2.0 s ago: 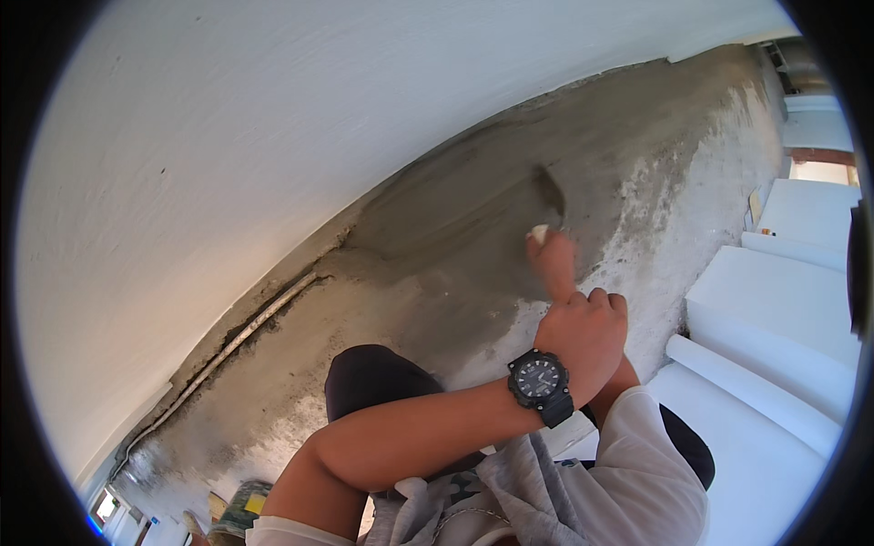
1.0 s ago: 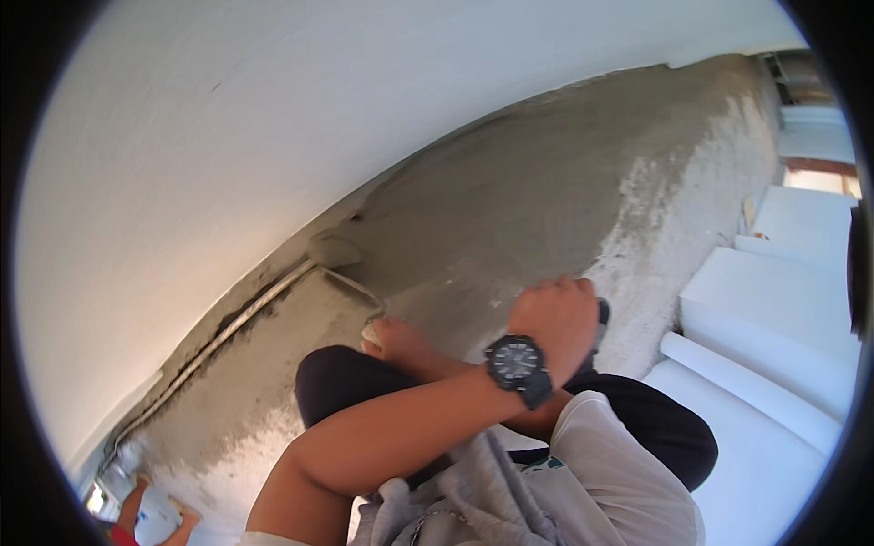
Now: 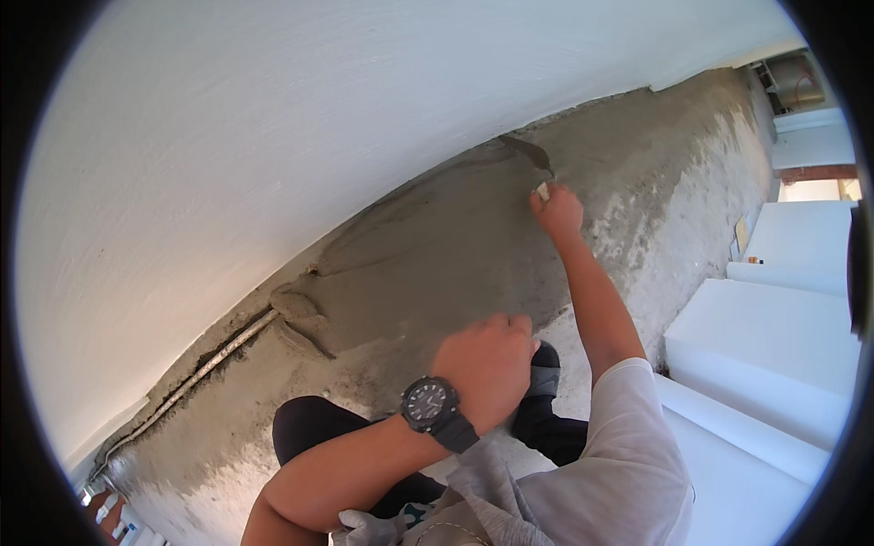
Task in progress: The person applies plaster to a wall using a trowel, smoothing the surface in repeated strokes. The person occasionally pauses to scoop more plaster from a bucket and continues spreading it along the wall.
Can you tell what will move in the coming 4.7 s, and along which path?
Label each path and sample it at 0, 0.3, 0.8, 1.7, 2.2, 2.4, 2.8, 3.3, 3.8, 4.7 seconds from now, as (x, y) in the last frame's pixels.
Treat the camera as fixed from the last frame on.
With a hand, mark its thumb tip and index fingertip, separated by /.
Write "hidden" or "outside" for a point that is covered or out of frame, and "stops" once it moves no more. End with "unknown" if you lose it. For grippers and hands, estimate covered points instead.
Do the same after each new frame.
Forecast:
pointed metal trowel with pale handle: (539, 165) (499, 179) (460, 207) (475, 180) (442, 196) (429, 204) (425, 205) (383, 243) (382, 253) (434, 266)
left hand: (532, 346)/(515, 340) (534, 344)/(517, 340) (535, 338)/(522, 333) (528, 335)/(515, 328) (527, 331)/(513, 325) (531, 332)/(517, 327) (529, 333)/(515, 329) (523, 346)/(519, 334) (540, 342)/(530, 332) (548, 357)/(535, 347)
right hand: (535, 196)/(547, 192) (504, 210)/(516, 201) (465, 237)/(475, 221) (491, 206)/(492, 184) (460, 222)/(461, 203) (449, 227)/(447, 209) (444, 228)/(443, 210) (395, 268)/(399, 249) (404, 276)/(407, 259) (413, 303)/(432, 296)

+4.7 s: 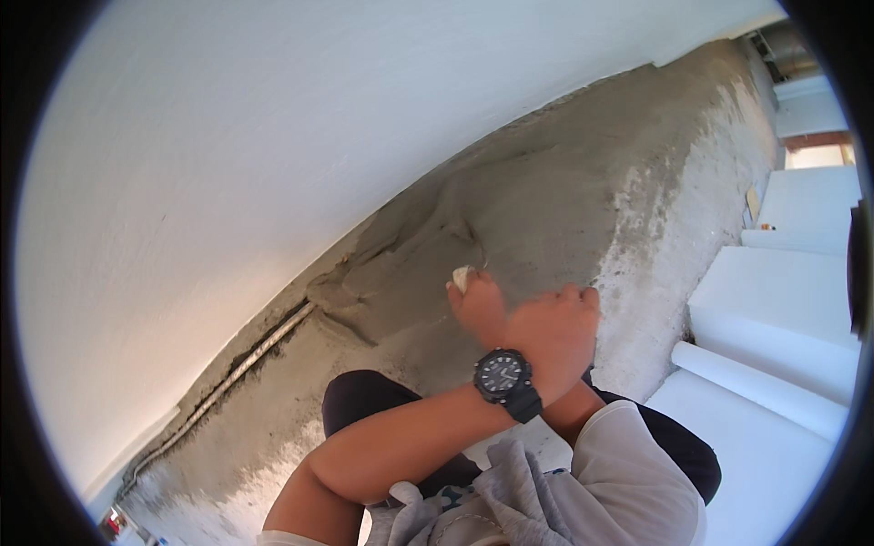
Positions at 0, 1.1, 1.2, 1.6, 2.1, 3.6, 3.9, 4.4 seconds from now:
pointed metal trowel with pale handle: (467, 247) (525, 167) (508, 173) (469, 209) (406, 254) (502, 205) (572, 161) (570, 163)
left hand: (593, 317)/(580, 310) (588, 311)/(576, 306) (588, 308)/(577, 302) (585, 308)/(575, 300) (585, 302)/(574, 294) (586, 286)/(576, 279) (585, 288)/(573, 278) (546, 294)/(532, 278)
right hand: (450, 284)/(467, 276) (518, 205)/(531, 201) (502, 217)/(514, 210) (469, 249)/(480, 238) (423, 292)/(426, 273) (518, 219)/(530, 210) (583, 168)/(594, 167) (580, 185)/(589, 173)

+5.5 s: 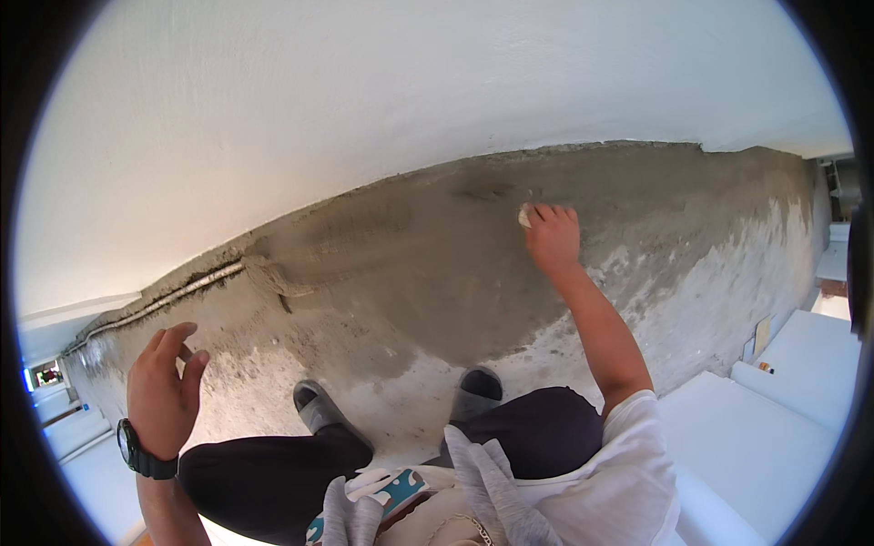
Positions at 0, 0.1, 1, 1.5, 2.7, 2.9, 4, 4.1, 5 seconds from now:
pointed metal trowel with pale handle: (512, 199) (519, 201) (454, 215) (483, 215) (607, 198) (639, 194) (621, 183) (600, 187) (542, 214)
left hand: (199, 356)/(190, 328) (182, 351)/(174, 326) (244, 348)/(241, 328) (245, 347)/(241, 328) (253, 332)/(249, 318) (252, 335)/(248, 320) (249, 337)/(248, 322) (249, 337)/(249, 323) (253, 329)/(254, 314)
right hand: (530, 228)/(529, 209) (526, 227)/(534, 216) (467, 238)/(481, 237) (498, 231)/(512, 233) (620, 206)/(628, 211) (648, 204)/(655, 212) (628, 189)/(637, 204) (612, 197)/(622, 211) (554, 229)/(566, 239)

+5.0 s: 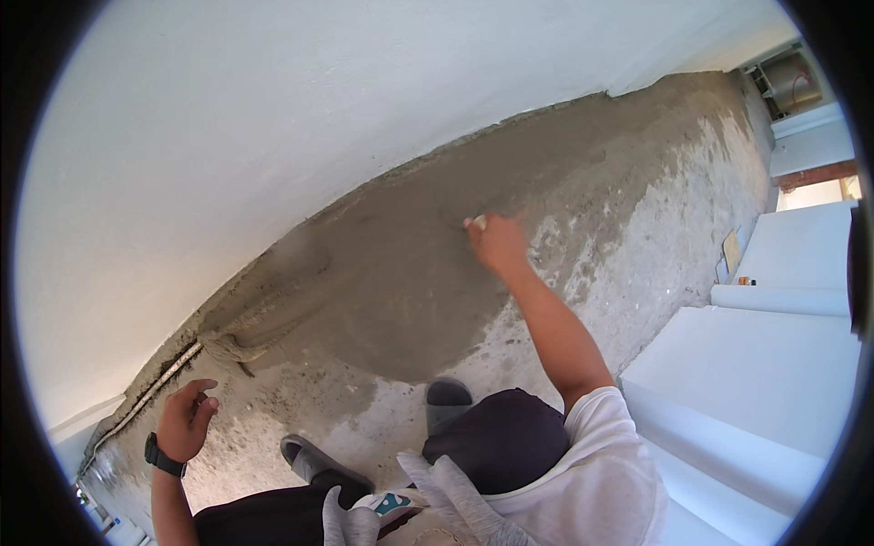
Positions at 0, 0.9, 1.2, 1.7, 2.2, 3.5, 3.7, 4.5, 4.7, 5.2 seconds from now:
pointed metal trowel with pale handle: (455, 212) (511, 192) (487, 188) (537, 175) (591, 182) (353, 268) (387, 244) (341, 270) (403, 230) (385, 231)
left hand: (214, 401)/(212, 387) (214, 405)/(212, 391) (221, 401)/(219, 388) (221, 397)/(217, 382) (179, 409)/(171, 395) (152, 421)/(150, 425) (144, 433)/(139, 435) (213, 372)/(209, 346) (217, 391)/(215, 370) (235, 397)/(234, 377)
right hand: (470, 223)/(488, 228) (523, 202)/(538, 206) (506, 204)/(521, 205) (557, 186)/(570, 190) (590, 190)/(606, 196) (364, 277)/(387, 270) (391, 249)/(417, 246) (354, 280)/(380, 273) (415, 235)/(441, 232) (394, 241)/(424, 251)

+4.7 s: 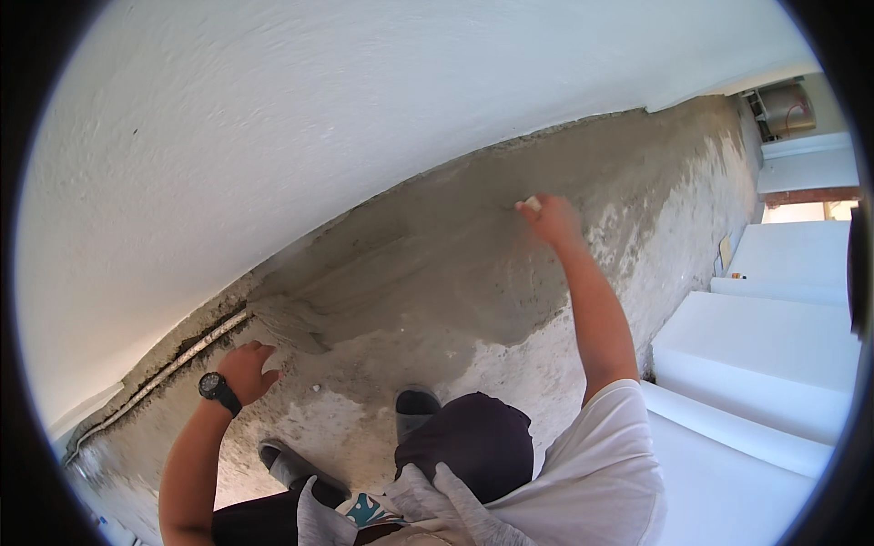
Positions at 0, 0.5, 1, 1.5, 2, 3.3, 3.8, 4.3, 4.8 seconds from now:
pointed metal trowel with pale handle: (504, 199) (487, 199) (502, 191) (455, 233) (486, 240) (340, 350) (257, 359) (274, 345) (300, 329)
left hand: (281, 372)/(275, 346) (305, 378)/(302, 352) (304, 389)/(299, 367) (273, 394)/(265, 375) (261, 383)/(257, 360) (201, 335)/(204, 329) (203, 334)/(208, 328) (195, 362)/(197, 360) (190, 362)/(188, 359)
right hand: (520, 205)/(537, 206) (501, 208)/(519, 221) (511, 199)/(523, 216) (458, 249)/(481, 246) (458, 265)/(477, 272) (297, 363)/(320, 369) (258, 384)/(282, 372) (291, 374)/(298, 357) (307, 349)/(323, 332)

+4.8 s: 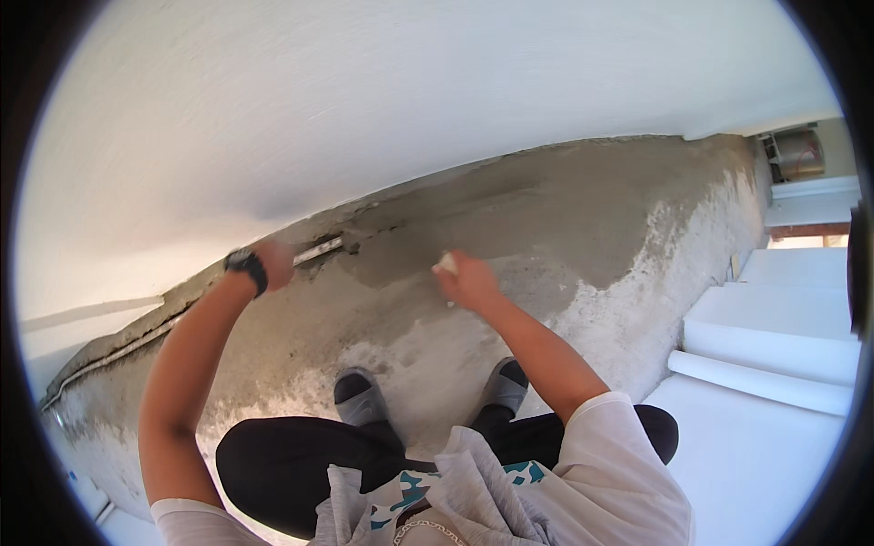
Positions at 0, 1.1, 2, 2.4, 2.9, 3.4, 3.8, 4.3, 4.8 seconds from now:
pointed metal trowel with pale handle: (434, 250) (404, 251) (354, 250) (353, 251) (355, 251) (351, 251) (345, 251) stops
left hand: (288, 272)/(283, 271) (396, 373)/(371, 377) (333, 315)/(324, 313) (295, 283)/(279, 265) (290, 286)/(270, 269) (297, 285)/(275, 268) (300, 286)/(272, 271) stops
right hand: (442, 268)/(455, 257) (392, 275)/(409, 274) (352, 278)/(368, 266) (349, 280)/(367, 270) (349, 280)/(366, 271) (349, 283)/(365, 270) (340, 282)/(357, 272) (334, 283)/(350, 272) (335, 283)/(350, 272)

